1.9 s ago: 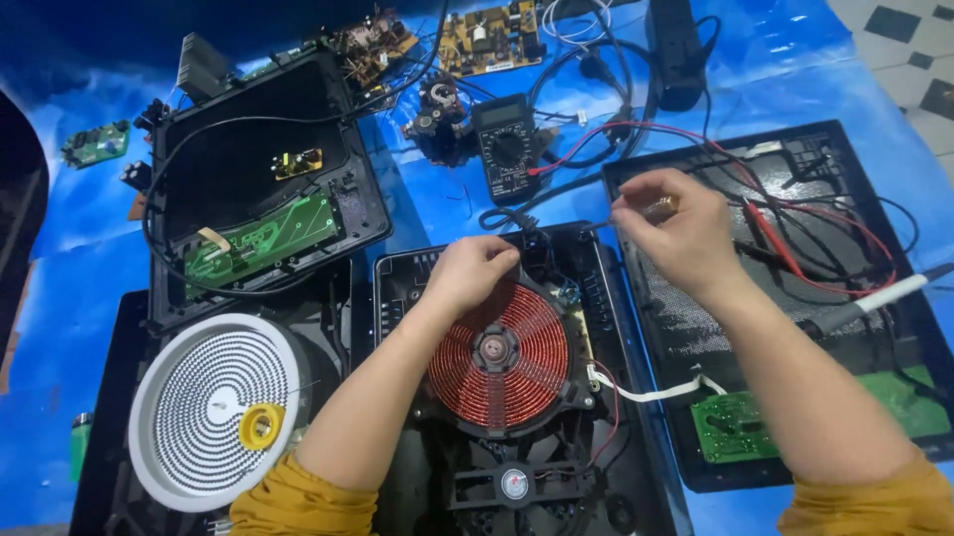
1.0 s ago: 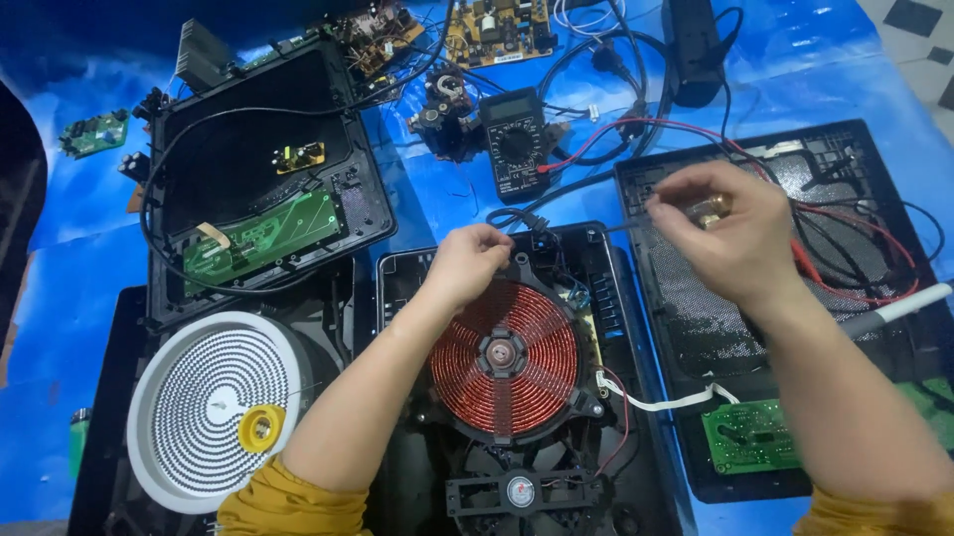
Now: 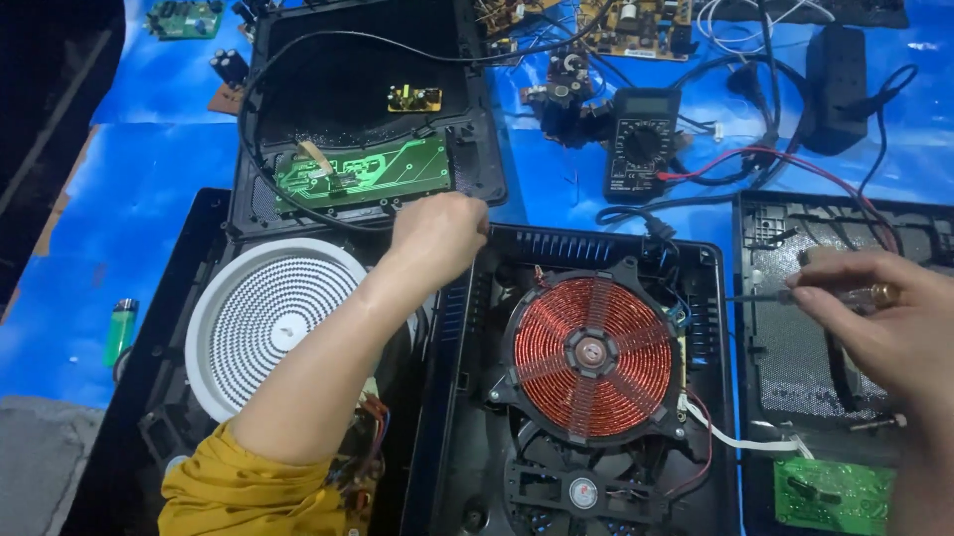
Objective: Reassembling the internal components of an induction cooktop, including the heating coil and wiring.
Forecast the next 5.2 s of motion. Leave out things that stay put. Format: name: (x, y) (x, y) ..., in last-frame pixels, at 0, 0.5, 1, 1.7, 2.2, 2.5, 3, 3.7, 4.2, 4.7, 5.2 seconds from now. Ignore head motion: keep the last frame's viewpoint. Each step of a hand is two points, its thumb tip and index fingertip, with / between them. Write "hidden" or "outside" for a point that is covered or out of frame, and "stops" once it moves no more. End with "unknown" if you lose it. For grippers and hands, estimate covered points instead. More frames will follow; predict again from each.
screwdriver with clear handle: (817, 298) (811, 283) (790, 262) (727, 265) (759, 254) (776, 248) (807, 237) (797, 229) (799, 237) (802, 244) hidden
left hand: (476, 239)/(475, 235) (533, 267)/(530, 263) (597, 305)/(584, 286) (589, 297)/(588, 272) (629, 299)/(623, 268) (627, 296)/(618, 269) (623, 275)/(617, 275) (616, 265)/(614, 268) (612, 267)/(614, 264) (617, 275)/(616, 270) (615, 281)/(615, 275)
right hand: (803, 293)/(813, 271) (795, 284)/(803, 267) (781, 255)/(785, 236) (722, 270)/(715, 260) (700, 271)/(702, 264) (709, 275)/(700, 266) (702, 258)/(692, 265) (701, 250)/(689, 262) (705, 253)/(692, 257) (704, 256)/(702, 260) (701, 258)/(705, 263)

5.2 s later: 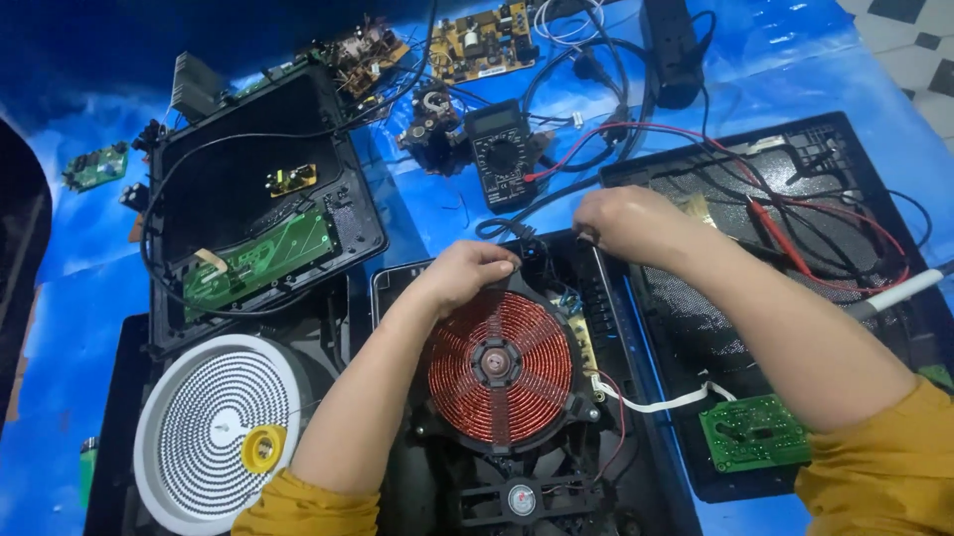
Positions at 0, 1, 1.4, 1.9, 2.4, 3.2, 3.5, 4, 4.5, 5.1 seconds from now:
screwdriver with clear handle: hidden hidden hidden hidden (614, 214) (575, 231) (553, 238) (582, 257) stops
copper induction heating coil: (495, 362) (494, 363) (503, 368) (511, 365) (517, 359) (522, 357) stops
right hand: (582, 226)/(587, 228) (586, 219)/(592, 230) (593, 225)/(592, 230) (584, 222)/(582, 216) (531, 253)/(534, 259) (528, 227)/(515, 213) (521, 251)/(512, 241) (542, 253)/(542, 257) (538, 267)/(525, 262) (543, 260)/(535, 258)

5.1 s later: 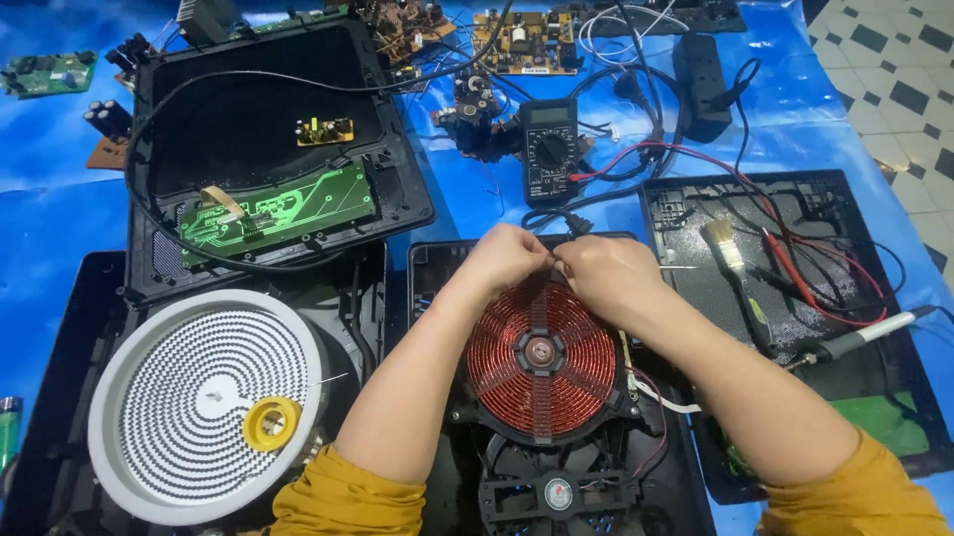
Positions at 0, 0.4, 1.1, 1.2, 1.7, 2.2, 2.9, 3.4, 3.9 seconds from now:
screwdriver with clear handle: (614, 266) (610, 268) (603, 260) (604, 257) (605, 258) (608, 263) (594, 258) (652, 235) (626, 263)
right hand: (574, 262)/(563, 260) (569, 258)/(565, 262) (564, 261)/(567, 263) (563, 256)/(566, 259) (567, 250)/(569, 260) (573, 261)/(569, 261) (574, 259)/(565, 249) (615, 232)/(619, 218) (618, 245)/(603, 253)

